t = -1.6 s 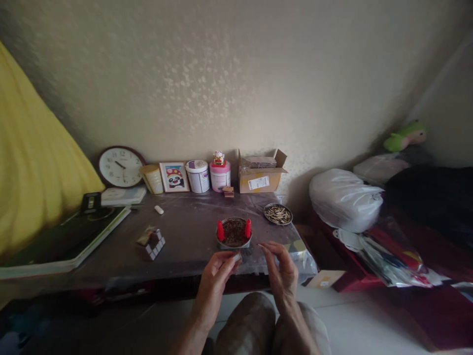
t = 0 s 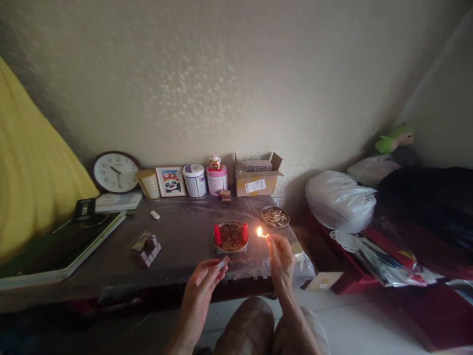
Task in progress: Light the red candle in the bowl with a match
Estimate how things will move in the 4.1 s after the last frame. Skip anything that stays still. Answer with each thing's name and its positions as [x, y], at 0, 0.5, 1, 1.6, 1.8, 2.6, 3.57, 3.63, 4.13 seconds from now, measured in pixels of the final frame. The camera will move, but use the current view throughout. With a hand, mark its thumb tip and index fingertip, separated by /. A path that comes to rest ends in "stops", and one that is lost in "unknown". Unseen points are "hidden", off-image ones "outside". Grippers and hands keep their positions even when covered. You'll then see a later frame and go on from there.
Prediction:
small matchbox: [223, 262] [219, 263] [217, 262] [214, 262] [214, 262] [213, 264] stops
wooden matchstick: [264, 236] [258, 232] [252, 227] [249, 224] [250, 224] [250, 225] [279, 222] [283, 224] [289, 229]
left hand: [218, 264]/[221, 262] [212, 265]/[218, 262] [209, 264]/[215, 261] [207, 264]/[211, 263] [206, 264]/[211, 263] [208, 265]/[211, 265] stops
right hand: [270, 239]/[267, 241] [264, 234]/[261, 235] [257, 229]/[256, 231] [255, 226]/[254, 227] [254, 226]/[254, 227] [254, 225]/[253, 227] [286, 221]/[290, 227] [289, 221]/[292, 226] [292, 233]/[292, 233]

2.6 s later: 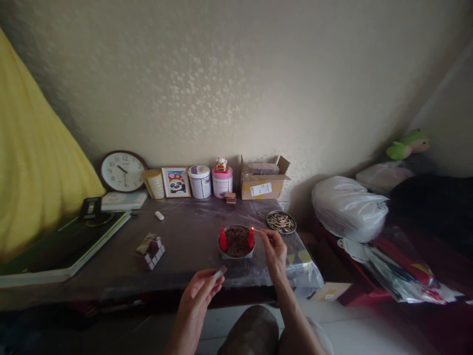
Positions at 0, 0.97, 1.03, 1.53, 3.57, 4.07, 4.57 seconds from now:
small matchbox: [220, 272] [222, 273] [223, 275] [220, 275] [232, 298] [231, 298] [224, 303]
wooden matchstick: [257, 231] [289, 230] [293, 232] [297, 237] hidden hidden hidden
left hand: [215, 273]/[218, 272] [216, 275]/[220, 273] [217, 276]/[220, 274] [216, 276]/[218, 274] [231, 313]/[229, 304] [228, 315]/[226, 301] [220, 322]/[221, 306]
right hand: [262, 232]/[261, 233] [297, 230]/[301, 236] [300, 230]/[302, 234] [300, 241]/[300, 241] [235, 316]/[232, 303] unknown

